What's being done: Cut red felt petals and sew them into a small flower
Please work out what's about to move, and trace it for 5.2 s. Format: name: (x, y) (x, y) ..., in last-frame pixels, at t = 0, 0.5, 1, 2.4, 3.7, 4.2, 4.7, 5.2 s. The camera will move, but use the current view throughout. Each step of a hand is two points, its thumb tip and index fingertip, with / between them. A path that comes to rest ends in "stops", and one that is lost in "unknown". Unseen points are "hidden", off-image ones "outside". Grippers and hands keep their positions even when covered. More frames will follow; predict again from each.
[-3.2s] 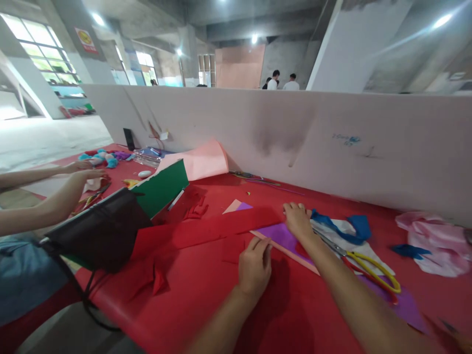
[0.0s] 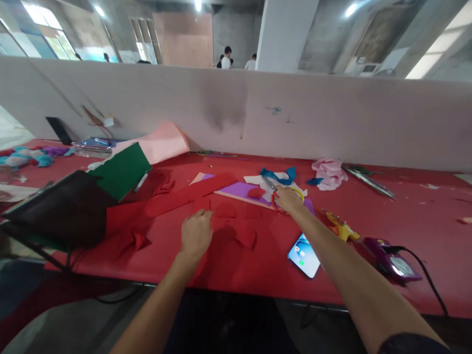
thin wire stem with red tip: hidden (204, 262) (206, 269) hidden (228, 224) (230, 218) (230, 207) (229, 213)
rounded red felt petal: (252, 211) (252, 211) (252, 211) (252, 211) (241, 191) (245, 199) stops
left hand: (207, 219)/(213, 215) (212, 234)/(210, 232) (213, 235)/(211, 232) (243, 233)/(245, 226) (240, 200)/(239, 195) (241, 202)/(240, 199) (237, 200)/(237, 198) (240, 203)/(239, 203)

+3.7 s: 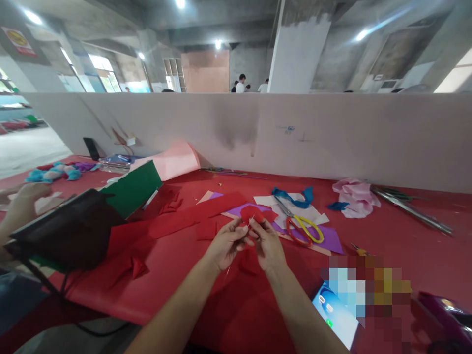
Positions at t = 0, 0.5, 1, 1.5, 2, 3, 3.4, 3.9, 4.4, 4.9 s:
thin wire stem with red tip: (234, 258) (236, 249) (237, 235) (236, 243) (236, 244) (232, 254) (234, 250) hidden hidden hidden
rounded red felt petal: (251, 214) (255, 224) (254, 225) (255, 228) stops
left hand: (250, 229)/(249, 221) (251, 230)/(250, 226) (246, 228)/(246, 224) (249, 231)/(248, 230) (240, 225)/(242, 231) (248, 232)/(248, 233) (248, 232)/(249, 232) (249, 232)/(250, 232) (248, 230)/(249, 232) (247, 234)/(251, 233)
right hand: (251, 220)/(255, 219) (251, 226)/(252, 227) (249, 227)/(250, 222) (249, 227)/(251, 226) (250, 226)/(251, 226) (250, 226)/(249, 227) (250, 227)/(249, 228) (250, 226)/(250, 229) (249, 227)/(247, 228) (250, 228)/(251, 230)

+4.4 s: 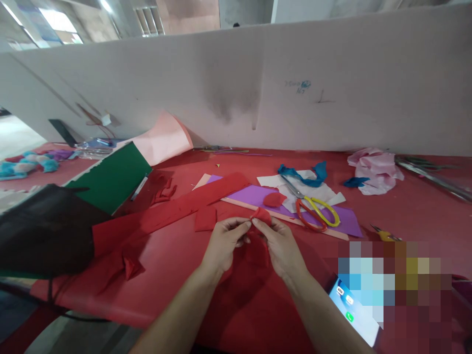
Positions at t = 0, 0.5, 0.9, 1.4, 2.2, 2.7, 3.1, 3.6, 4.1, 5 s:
thin wire stem with red tip: hidden hidden (244, 245) (238, 261) (233, 251) (230, 246) (229, 246) (233, 250) (237, 254) (247, 247)

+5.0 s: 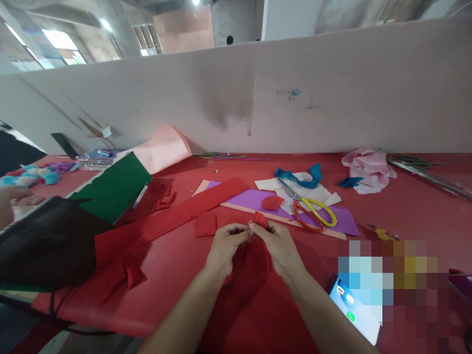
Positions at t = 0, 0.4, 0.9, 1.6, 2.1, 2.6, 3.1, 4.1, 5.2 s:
thin wire stem with red tip: (246, 250) (248, 253) (252, 253) (255, 254) (256, 257) (252, 245) (251, 245) (247, 239) (236, 245)
rounded red felt petal: (260, 220) (259, 219) (256, 219) (255, 217) (251, 224) (250, 225) hidden hidden (264, 230)
left hand: (256, 232)/(253, 231) (253, 233)/(254, 232) (256, 233)/(252, 233) (252, 231)/(249, 222) (249, 226)/(247, 226) (248, 227)/(246, 230) (245, 227)/(240, 226) (249, 234)/(249, 230) (241, 227)/(239, 227)
right hand: (251, 224)/(251, 226) (252, 224)/(250, 226) (251, 225)/(251, 230) (250, 224)/(248, 227) (246, 229)/(246, 232) (244, 231)/(245, 236) (244, 230)/(245, 235) (244, 235)/(243, 235) (275, 225)/(275, 223)

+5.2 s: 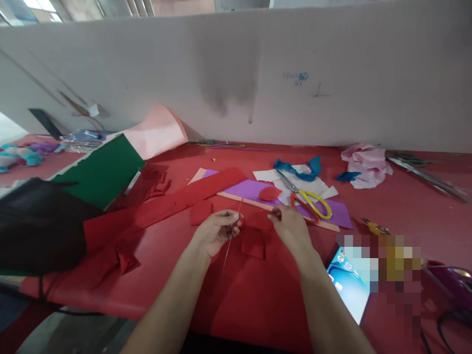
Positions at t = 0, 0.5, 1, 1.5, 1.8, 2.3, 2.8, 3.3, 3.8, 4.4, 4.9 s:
thin wire stem with red tip: (232, 234) (233, 236) (233, 232) (233, 231) (232, 235) (238, 226) (238, 226) (240, 226) (234, 225) (235, 227) (231, 224)
rounded red felt petal: (260, 220) (260, 218) (261, 218) (264, 218) (267, 216) (267, 213) (266, 208) (259, 206) (254, 211) (255, 210) (258, 209)
left hand: (238, 217)/(236, 216) (244, 220)/(241, 219) (240, 215)/(240, 214) (238, 216)/(240, 215) (239, 217)/(240, 216) (243, 218)/(242, 219) (242, 218)/(243, 220) (244, 218)/(246, 220) (242, 217)/(241, 206) (246, 217)/(242, 217) (239, 212)/(237, 204)
right hand: (271, 216)/(272, 214) (271, 215)/(272, 215) (271, 212)/(268, 211) (274, 210)/(271, 211) (278, 206)/(274, 207) (280, 204)/(276, 205) (275, 206)/(271, 207) (264, 203)/(263, 205) (261, 206)/(258, 206) (257, 210)/(255, 209) (266, 207)/(265, 210)

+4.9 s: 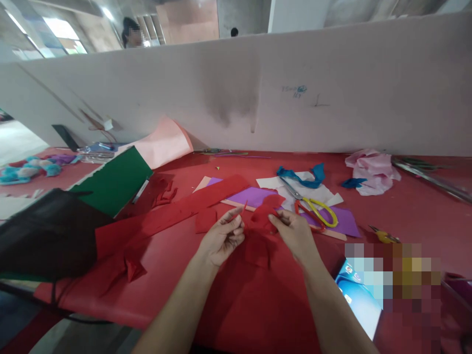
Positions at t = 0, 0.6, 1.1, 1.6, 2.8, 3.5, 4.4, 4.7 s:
scissors with red and yellow handles: (306, 205) (306, 205) (306, 205) (306, 205) (306, 205) (306, 205) (306, 204) (314, 197)
thin wire stem with red tip: (235, 233) (243, 250) (242, 251) (238, 260) (222, 254) hidden hidden hidden
rounded red felt petal: (262, 217) (261, 225) (261, 224) (260, 224) (266, 229) (272, 227) stops
left hand: (242, 221)/(240, 212) (252, 229)/(248, 231) (253, 229)/(252, 231) (253, 229)/(251, 231) (228, 224)/(229, 226) (210, 252)/(218, 245) (257, 259)/(259, 249) (252, 254)/(248, 244)
right hand: (269, 216)/(269, 219) (259, 217)/(257, 217) (258, 221)/(258, 218) (254, 225)/(255, 224) (263, 231)/(261, 228) (275, 257)/(270, 253) (312, 219)/(312, 202) (317, 212)/(316, 193)

